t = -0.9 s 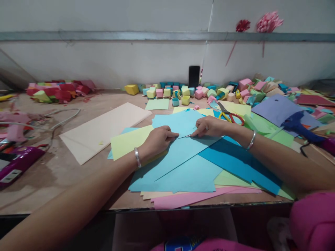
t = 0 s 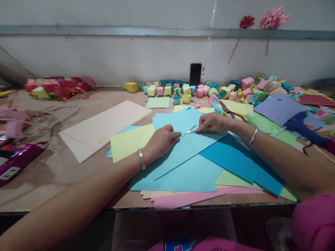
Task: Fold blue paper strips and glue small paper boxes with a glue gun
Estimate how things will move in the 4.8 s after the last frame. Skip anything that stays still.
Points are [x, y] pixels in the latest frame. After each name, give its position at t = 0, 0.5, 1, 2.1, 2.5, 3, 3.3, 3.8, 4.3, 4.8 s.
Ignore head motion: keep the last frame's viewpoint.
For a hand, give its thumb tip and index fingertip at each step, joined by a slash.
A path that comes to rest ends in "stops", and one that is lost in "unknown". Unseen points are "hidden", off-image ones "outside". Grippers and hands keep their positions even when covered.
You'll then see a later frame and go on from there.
light blue paper strip: [181, 136] [182, 135] [180, 135] [184, 133] [185, 129] [184, 130] [182, 132] [181, 132] [179, 124] [178, 121]
thin metal cutting blade: [193, 130] [191, 133] [189, 136] hidden hidden [210, 114] stops
left hand: [178, 138]/[180, 138] [180, 137]/[179, 139] [171, 141]/[181, 136] [176, 140]/[183, 136] [178, 138]/[182, 132] [178, 140]/[182, 139] [175, 137]/[177, 126] [169, 132]/[171, 132] [163, 128]/[167, 127] [171, 127]/[170, 128]
right hand: [201, 131]/[196, 132] [202, 134]/[195, 136] [198, 136]/[192, 139] [197, 120]/[192, 118] [201, 122]/[198, 123] [192, 125]/[186, 120] [192, 131]/[188, 127] [192, 131]/[191, 130] [194, 127]/[193, 126] [199, 121]/[188, 110]

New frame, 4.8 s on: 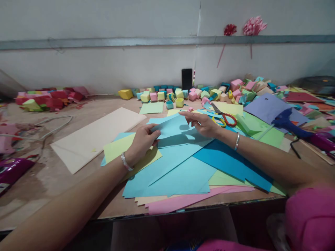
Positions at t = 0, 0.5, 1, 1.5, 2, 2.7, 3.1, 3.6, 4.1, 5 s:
light blue paper strip: [170, 126] [175, 125] [174, 128] [175, 128] [175, 131] [176, 134] [176, 138] [176, 138] [177, 139] [178, 140]
left hand: [164, 132]/[163, 133] [165, 131]/[170, 131] [165, 133]/[168, 133] [166, 133]/[168, 134] [164, 133]/[167, 135] [166, 134]/[168, 136] [166, 138]/[169, 137] [166, 138]/[169, 139] [163, 139]/[174, 141] [164, 138]/[176, 141]
right hand: [191, 125]/[179, 115] [186, 123]/[188, 126] [184, 125]/[189, 126] [185, 123]/[186, 123] [187, 127]/[187, 128] [186, 127]/[187, 131] [187, 132]/[191, 137] [186, 134]/[191, 137] [186, 135]/[191, 138] [198, 147]/[199, 152]

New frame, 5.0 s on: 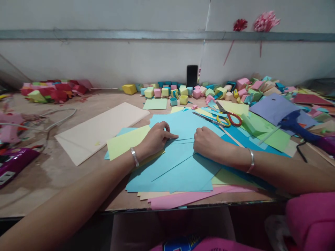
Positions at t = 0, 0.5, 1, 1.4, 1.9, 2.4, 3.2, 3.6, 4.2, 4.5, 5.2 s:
light blue paper strip: [181, 137] [182, 138] [178, 139] [179, 138] [180, 137] [177, 138] [178, 134] [178, 135] [177, 135] [176, 135] [175, 133]
yellow-green paper sheet: [127, 142] [127, 142] [108, 151] [90, 159] stops
right hand: [201, 145]/[201, 150] [199, 144]/[201, 149] [200, 143]/[202, 149] [198, 142]/[200, 148] [200, 141]/[200, 146] [189, 135]/[188, 137] [187, 137]/[189, 139] [186, 134]/[193, 136] [186, 135]/[192, 136] [187, 134]/[192, 136] [184, 140]/[182, 140]

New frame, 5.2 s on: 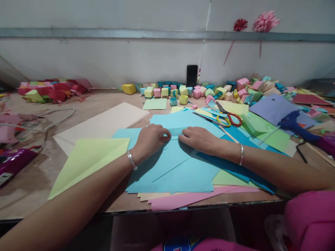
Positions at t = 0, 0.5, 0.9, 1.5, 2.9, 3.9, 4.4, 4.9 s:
left hand: [168, 138]/[168, 139] [169, 146]/[167, 149] [158, 150]/[158, 159] [173, 141]/[170, 135] [171, 136]/[173, 132] [169, 137]/[167, 141] [167, 137]/[164, 140] [164, 138]/[165, 139]
right hand: [185, 140]/[182, 140] [188, 142]/[192, 145] [194, 142]/[196, 147] [193, 142]/[194, 146] [188, 129]/[184, 130] [185, 136]/[191, 137] stops

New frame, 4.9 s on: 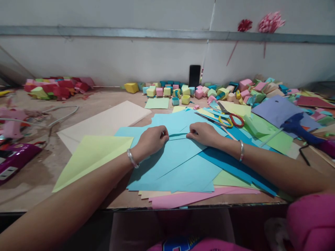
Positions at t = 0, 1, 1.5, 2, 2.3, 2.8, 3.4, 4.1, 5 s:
light blue paper strip: [177, 136] [178, 137] [180, 136] [177, 137] [179, 137] [178, 135] [179, 134] [184, 134] [183, 131]
left hand: [166, 137]/[166, 139] [166, 137]/[169, 140] [172, 140]/[178, 142] [160, 145]/[158, 151] [160, 144]/[158, 150] [171, 140]/[161, 146] [166, 134]/[170, 137] [176, 137]/[173, 138] [177, 132]/[175, 134]
right hand: [187, 135]/[193, 136] [194, 142]/[196, 148] [194, 142]/[196, 147] [192, 143]/[188, 144] [202, 143]/[202, 148] [188, 132]/[185, 131] [190, 130]/[190, 134] [194, 131]/[194, 135] [190, 129]/[189, 131]

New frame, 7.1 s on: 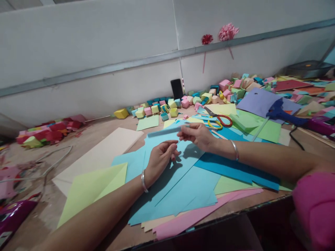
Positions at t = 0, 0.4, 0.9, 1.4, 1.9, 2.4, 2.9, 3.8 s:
light blue paper strip: [166, 132] [163, 136] [158, 137] [162, 135] [162, 136] [165, 139] [167, 134] [169, 134]
left hand: [177, 143]/[179, 144] [172, 140]/[172, 148] [170, 141]/[169, 149] [177, 146]/[174, 154] [176, 147]/[173, 157] [175, 150]/[177, 154] stops
right hand: [181, 127]/[181, 133] [176, 145]/[179, 151] [179, 150]/[180, 152] [177, 152]/[178, 153] [178, 150]/[180, 150] stops

